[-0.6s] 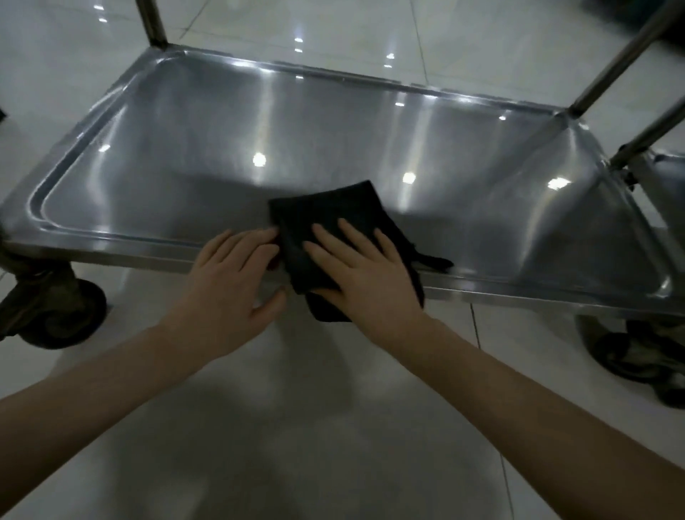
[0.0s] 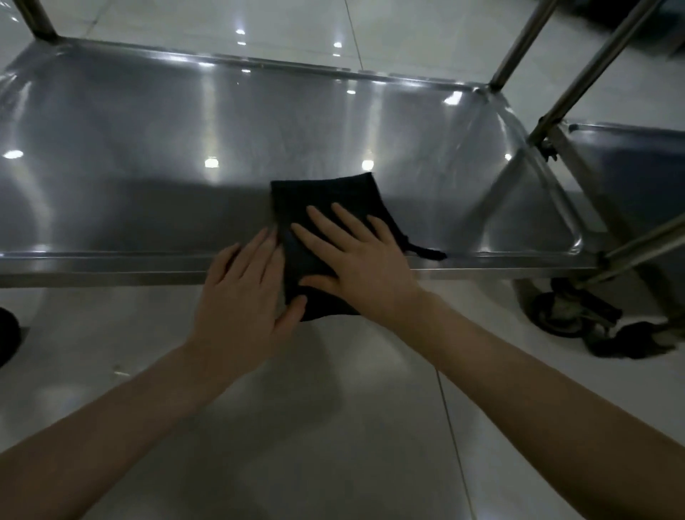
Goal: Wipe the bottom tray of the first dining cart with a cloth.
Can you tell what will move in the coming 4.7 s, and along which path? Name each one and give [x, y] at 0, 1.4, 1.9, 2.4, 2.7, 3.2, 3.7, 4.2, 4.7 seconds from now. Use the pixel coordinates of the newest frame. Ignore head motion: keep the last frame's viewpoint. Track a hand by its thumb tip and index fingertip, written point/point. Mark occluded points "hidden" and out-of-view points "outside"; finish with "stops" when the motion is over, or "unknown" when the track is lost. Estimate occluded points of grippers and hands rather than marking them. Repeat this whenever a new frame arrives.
dark cleaning cloth: [332, 242] [510, 249] [530, 203] [513, 161] [536, 216] [535, 210] [418, 258] [292, 251] hidden
left hand: [297, 290]/[275, 246] [464, 253]/[459, 223] [463, 246]/[460, 224] [458, 235]/[464, 200] [457, 236]/[462, 202] [460, 235]/[457, 202] [348, 270]/[323, 268] [127, 197]/[156, 160] unknown
right hand: [305, 278]/[302, 225] [494, 250]/[493, 223] [546, 179]/[565, 166] [513, 148]/[524, 132] [546, 187]/[575, 176] [517, 199]/[521, 176] [401, 265]/[396, 239] [262, 194]/[268, 203] unknown

